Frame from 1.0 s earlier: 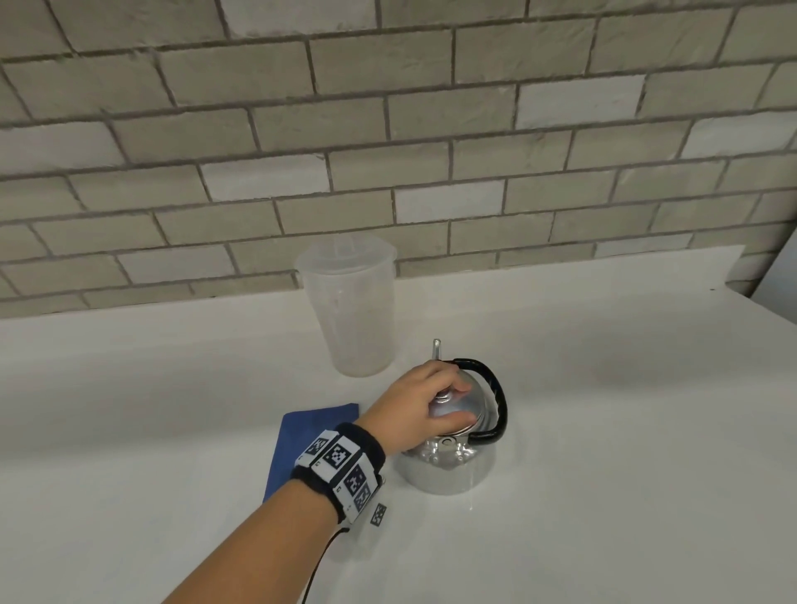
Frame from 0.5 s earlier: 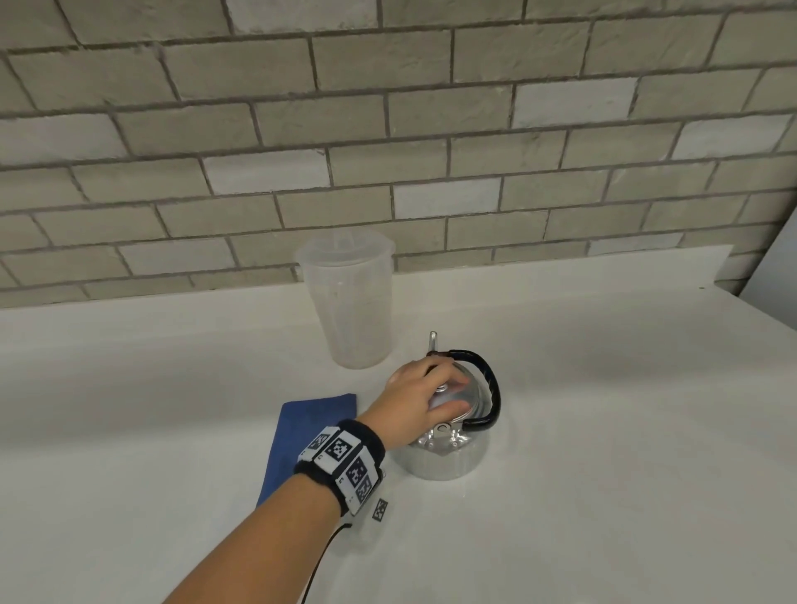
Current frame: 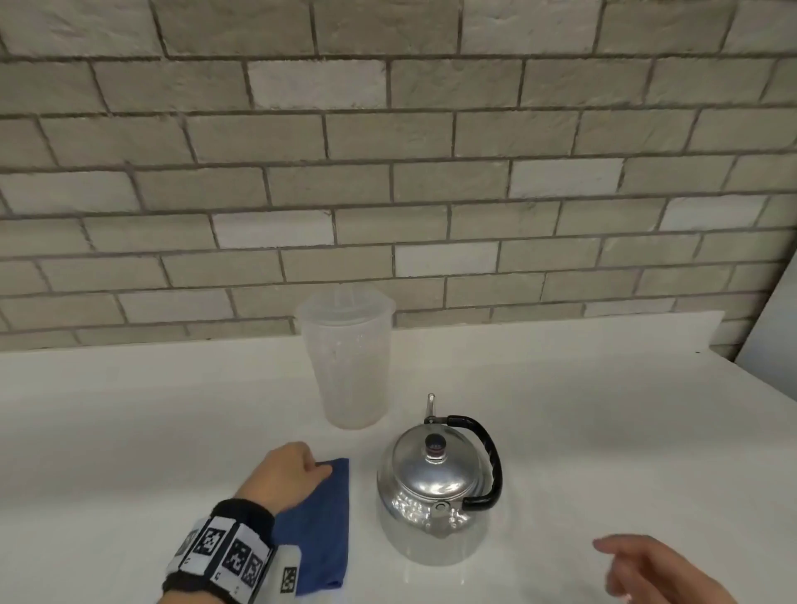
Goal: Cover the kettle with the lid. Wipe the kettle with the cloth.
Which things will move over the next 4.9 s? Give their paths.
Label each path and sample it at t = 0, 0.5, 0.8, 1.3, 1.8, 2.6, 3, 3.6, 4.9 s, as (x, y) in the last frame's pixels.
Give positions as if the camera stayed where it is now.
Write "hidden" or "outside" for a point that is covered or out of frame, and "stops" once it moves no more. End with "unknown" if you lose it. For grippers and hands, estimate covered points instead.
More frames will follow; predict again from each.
steel kettle with black handle: (435, 496) (435, 496) (439, 496) (439, 497) (415, 487) (422, 484) (436, 491) (440, 492) (448, 461)
blue cloth: (296, 507) (311, 513) (378, 487) (387, 500) (368, 468) (368, 502) (386, 475) (384, 498) (433, 500)

